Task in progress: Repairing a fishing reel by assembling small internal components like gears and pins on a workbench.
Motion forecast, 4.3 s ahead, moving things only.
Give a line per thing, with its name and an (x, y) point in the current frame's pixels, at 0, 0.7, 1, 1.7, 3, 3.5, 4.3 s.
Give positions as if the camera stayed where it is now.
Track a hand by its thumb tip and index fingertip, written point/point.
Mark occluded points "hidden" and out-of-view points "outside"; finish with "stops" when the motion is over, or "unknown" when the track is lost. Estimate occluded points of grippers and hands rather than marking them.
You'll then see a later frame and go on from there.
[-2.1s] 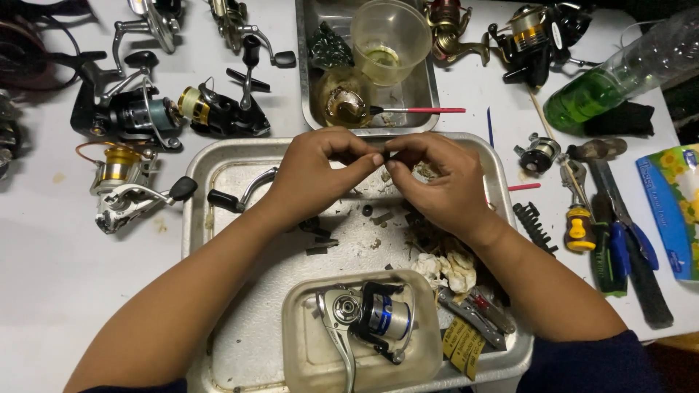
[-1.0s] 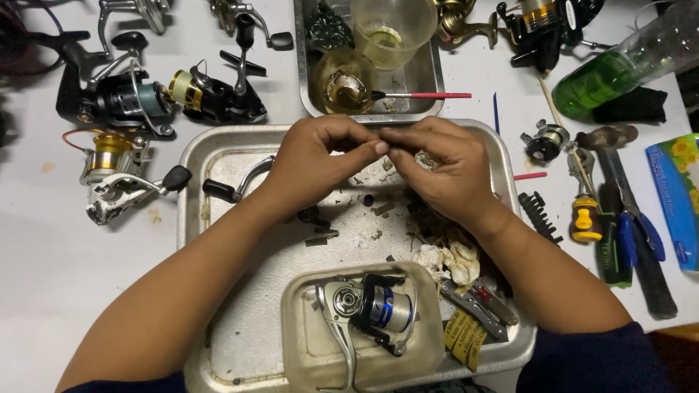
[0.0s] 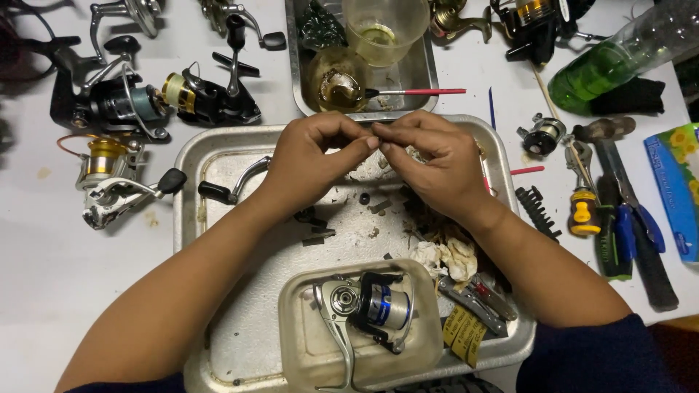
left hand: (372, 140)/(372, 139) (375, 142)/(375, 141) (373, 138)/(373, 138) (374, 143)/(375, 140) (378, 154)/(378, 154) (375, 151)/(374, 149) (371, 142)/(374, 138)
right hand: (382, 142)/(374, 127) (383, 144)/(376, 132) (381, 145)/(376, 129) (383, 149)/(392, 125) (391, 134)/(388, 135) stops

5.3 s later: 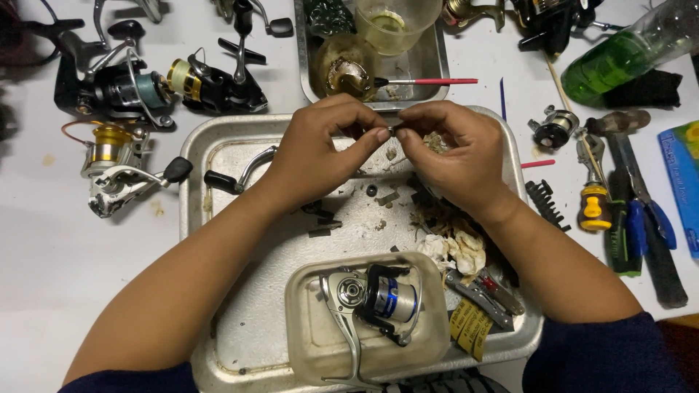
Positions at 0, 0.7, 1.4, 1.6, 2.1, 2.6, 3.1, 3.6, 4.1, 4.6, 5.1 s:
small metal reel part: (391, 131) (391, 133) (394, 128) (394, 127) (393, 126) (391, 127) (390, 126) (386, 134) (384, 133) (384, 131) (358, 100)
small dark sandpaper piece: (396, 128) (396, 126) (397, 127) (397, 126) (395, 125) (394, 124) (393, 119) (392, 125) (390, 131) (388, 137) (463, 82)
left hand: (384, 132)/(385, 129) (383, 134)/(384, 132) (386, 131)/(391, 119) (388, 135)/(391, 119) (389, 133)/(390, 114) (389, 132)/(376, 90) (384, 130)/(389, 124) (381, 135)/(378, 102) (381, 135)/(374, 97) (383, 132)/(373, 95) (354, 101)/(348, 77)
right hand: (403, 128)/(397, 113) (400, 133)/(398, 128) (407, 126)/(396, 126) (407, 125)/(395, 123) (402, 124)/(394, 120) (396, 134)/(403, 115) (395, 130)/(397, 122) (395, 133)/(387, 127) (395, 133)/(385, 128) (397, 133)/(390, 127) (474, 71)/(466, 64)

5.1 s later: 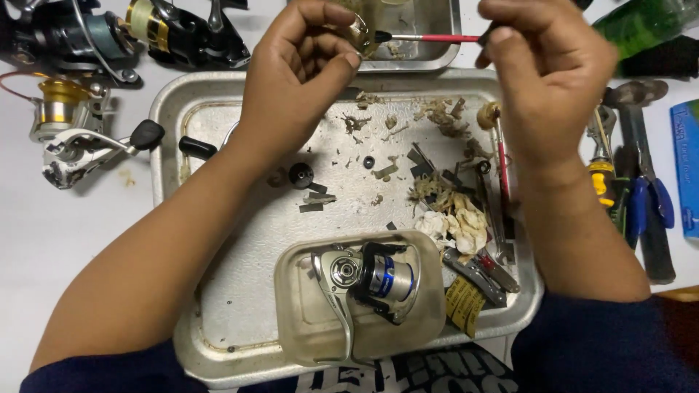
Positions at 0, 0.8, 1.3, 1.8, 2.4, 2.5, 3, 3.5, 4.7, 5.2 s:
small metal reel part: (359, 56) hidden hidden hidden (388, 47) (384, 51) (372, 45) (373, 51) (400, 84) (399, 87)
narrow dark sandpaper strip: (318, 188) (318, 188) (321, 191) (412, 111) (497, 67) hidden hidden hidden (408, 80) (410, 85)
left hand: (354, 57)/(349, 25) (338, 34)/(330, 44) (335, 33)/(333, 42) (348, 31)/(343, 22) (384, 51)/(386, 23) (381, 53)/(380, 26) (366, 47)/(371, 20) (367, 55)/(370, 29) (391, 88)/(385, 35) (394, 90)/(386, 37)
right hand: (500, 23)/(490, 14) (339, 193)/(342, 184) (333, 185)/(338, 177) (420, 117)/(410, 104) (492, 74)/(492, 78) (471, 107)/(470, 112) (456, 109)/(467, 95) (453, 121)/(467, 114) (409, 84)/(421, 47) (412, 89)/(412, 80)

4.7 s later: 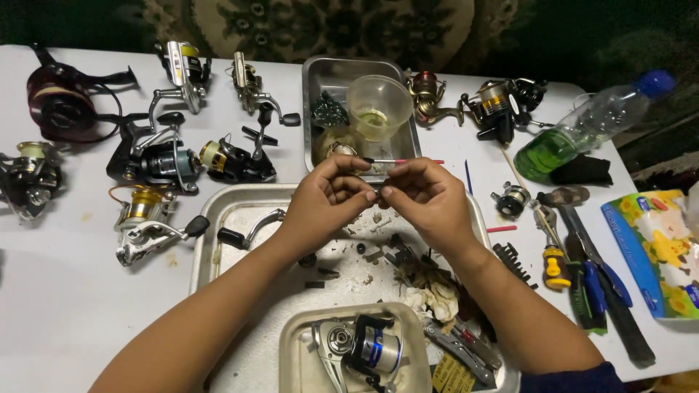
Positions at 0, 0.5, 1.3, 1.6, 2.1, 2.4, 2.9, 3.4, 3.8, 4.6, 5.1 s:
left hand: (371, 196)/(366, 165) (373, 197)/(367, 166) (378, 202)/(369, 173) (381, 203)/(372, 174) (382, 204)/(373, 174) (380, 203)/(373, 175) (380, 204)/(373, 174) (382, 209)/(381, 177) (377, 203)/(377, 174) stops
right hand: (382, 193)/(388, 172) (384, 197)/(383, 191) (387, 197)/(382, 190) (395, 197)/(389, 193) (393, 197)/(389, 196) (393, 196)/(390, 194) (392, 197)/(390, 195) (390, 200)/(386, 197) stops

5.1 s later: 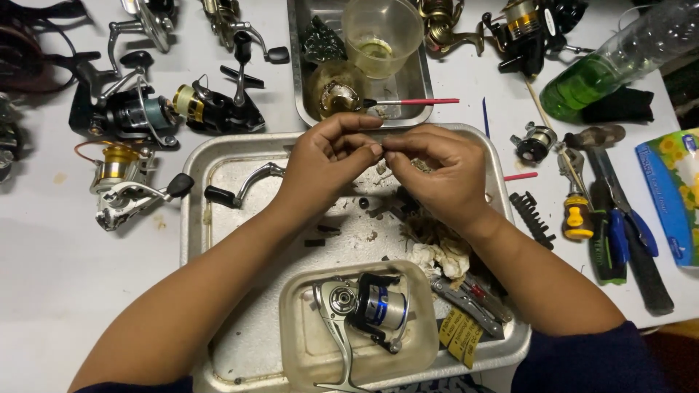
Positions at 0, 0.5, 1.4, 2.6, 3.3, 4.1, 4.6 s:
right hand: (388, 150)/(383, 144) (390, 148)/(386, 141) (392, 146)/(384, 140) (384, 151)/(379, 145) (386, 151)/(381, 144) (381, 153)/(377, 142) (381, 155)/(383, 121)

